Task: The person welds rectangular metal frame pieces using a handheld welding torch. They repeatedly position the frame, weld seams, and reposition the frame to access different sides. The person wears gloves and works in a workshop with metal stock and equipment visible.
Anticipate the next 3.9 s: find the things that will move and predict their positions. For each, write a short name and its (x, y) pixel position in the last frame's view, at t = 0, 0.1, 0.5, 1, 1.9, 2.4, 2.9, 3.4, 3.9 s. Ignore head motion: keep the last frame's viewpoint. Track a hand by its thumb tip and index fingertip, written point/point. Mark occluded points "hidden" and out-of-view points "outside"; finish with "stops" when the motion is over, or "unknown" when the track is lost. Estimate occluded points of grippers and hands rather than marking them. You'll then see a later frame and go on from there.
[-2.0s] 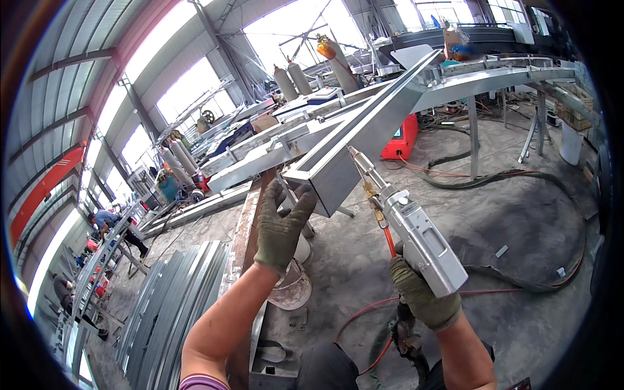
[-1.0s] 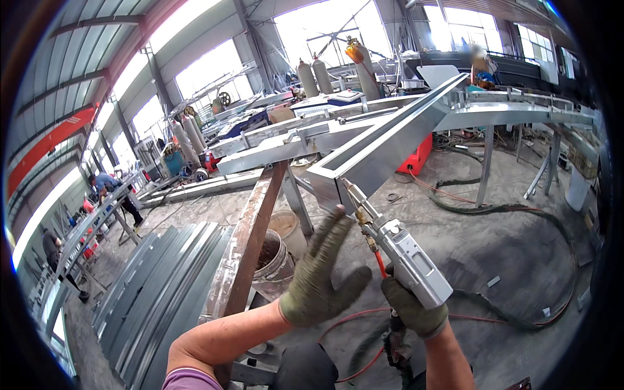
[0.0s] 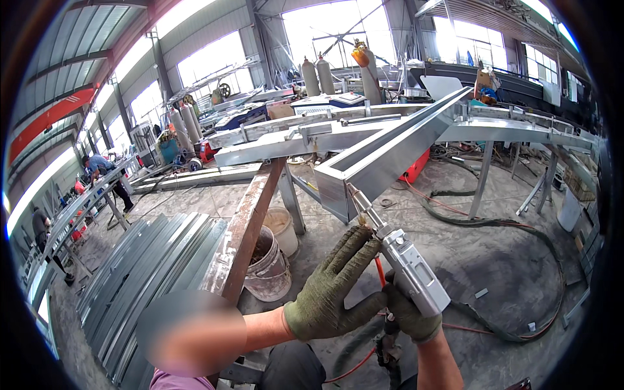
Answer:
silver handheld welding torch: (405, 261) (405, 262) (403, 262) (403, 263) (437, 256) (381, 307) (292, 295) (220, 298) (451, 154)
right hand: (385, 291)/(389, 279) (384, 292)/(388, 281) (382, 292)/(386, 284) (383, 292)/(386, 282) (406, 289)/(409, 285) (379, 331)/(377, 312) (298, 328)/(303, 290) (417, 157)/(420, 165) (395, 124)/(398, 122)

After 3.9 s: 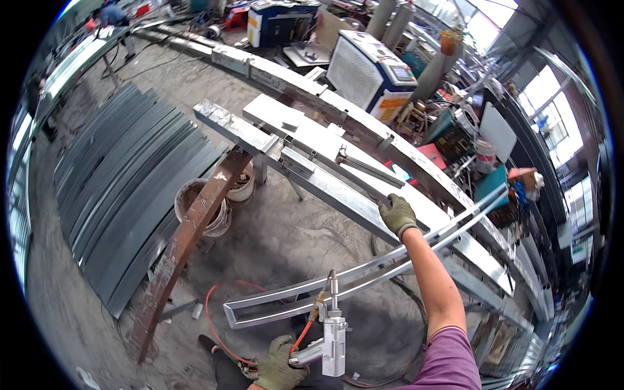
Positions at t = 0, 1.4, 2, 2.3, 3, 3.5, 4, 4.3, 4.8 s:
silver handheld welding torch: (333, 334) (357, 278) (359, 267) (359, 268) (357, 262) stops
metal-handled hammer: (371, 169) (207, 295) (210, 321) (191, 326) (171, 318) (223, 309) (188, 315) (222, 309) (186, 316)
left hand: (303, 362)/(296, 348) (334, 296)/(326, 285) (336, 282)/(329, 277) (331, 282)/(324, 276) (329, 279)/(323, 271) stops
right hand: (380, 208)/(390, 198) (223, 280)/(213, 272) (209, 308)/(208, 296) (188, 312)/(181, 302) (183, 312)/(179, 301) (221, 303)/(216, 293) (195, 312)/(187, 299) (219, 306)/(216, 294) (196, 317)/(189, 307)

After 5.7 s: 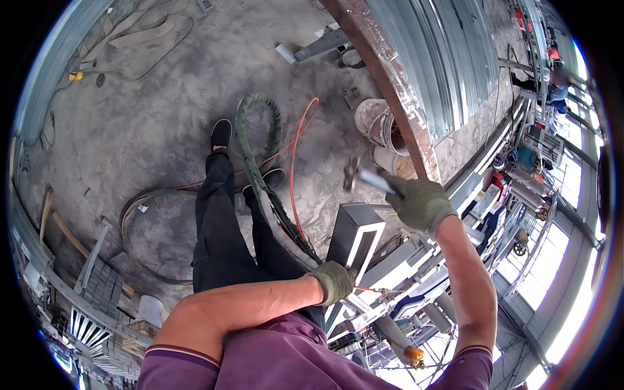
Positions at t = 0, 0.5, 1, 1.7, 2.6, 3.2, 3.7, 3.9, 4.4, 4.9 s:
silver handheld welding torch: (364, 316) (347, 310) (326, 297) (342, 295) (349, 284) (372, 283) (348, 298) (342, 302) (365, 256) (328, 230)
metal-handled hammer: (382, 184) (422, 206) (376, 304) (362, 288) (373, 299) stops
left hand: (340, 285)/(347, 273) (323, 288)/(334, 274) (304, 282)/(319, 269) (305, 290)/(331, 281) (325, 282)/(348, 263) (315, 247)/(360, 242) (277, 280)/(329, 274) (259, 272)/(306, 270) (214, 3)/(219, 8) outside
right hand: (388, 195)/(389, 185) (414, 225)/(416, 214) (365, 300)/(362, 302) (353, 286)/(353, 284) (357, 287)/(360, 288) (357, 259)/(354, 252) (336, 252)/(332, 245) (335, 236)/(332, 231) (345, 179)/(344, 183) (327, 180)/(336, 205)

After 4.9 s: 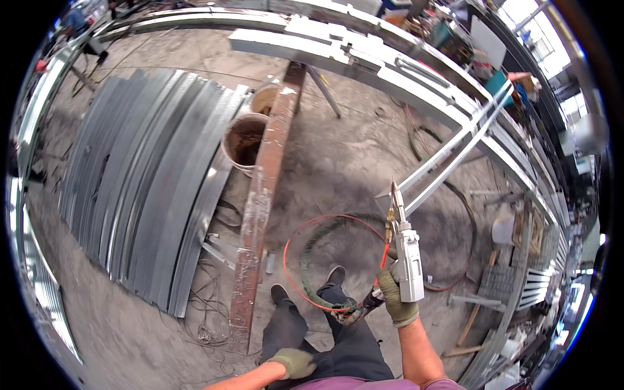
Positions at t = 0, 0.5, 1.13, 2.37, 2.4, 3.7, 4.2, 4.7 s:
silver handheld welding torch: (408, 253) (433, 252) (426, 246) (384, 257) stops
left hand: (317, 365)/(309, 363) (358, 371)/(354, 367) (364, 256)/(374, 242) (361, 281)/(378, 255) (361, 281)/(378, 255) (365, 277)/(380, 252) stops
right hand: (380, 274)/(390, 253) (405, 267)/(417, 248) (403, 253)/(414, 241) (361, 253)/(369, 249) stops

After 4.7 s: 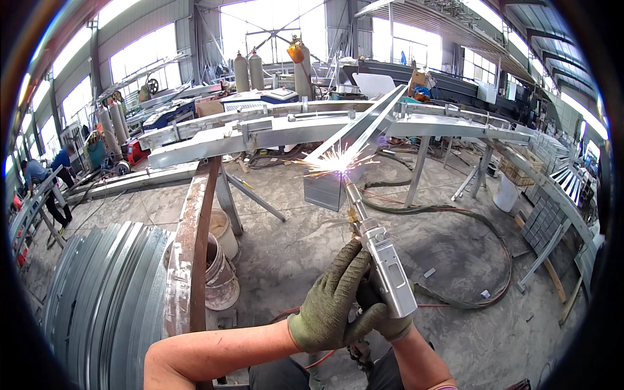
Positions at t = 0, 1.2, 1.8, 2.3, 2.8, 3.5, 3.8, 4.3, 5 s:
right hand: (358, 287)/(359, 276) (359, 291)/(361, 272) (357, 288)/(358, 281) (356, 292)/(359, 280) (362, 297)/(365, 280) (362, 296)/(365, 271) (360, 288)/(363, 272) (363, 293)/(366, 263) (361, 290)/(363, 270)

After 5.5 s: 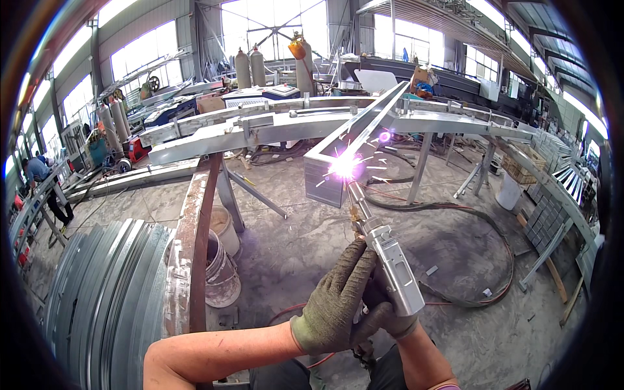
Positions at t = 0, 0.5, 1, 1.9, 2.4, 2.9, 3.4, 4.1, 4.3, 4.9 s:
right hand: (365, 292)/(366, 268) (373, 295)/(368, 261) (368, 302)/(366, 260) (368, 297)/(364, 270) (362, 302)/(362, 264) (362, 298)/(364, 280) (362, 295)/(364, 290) stops

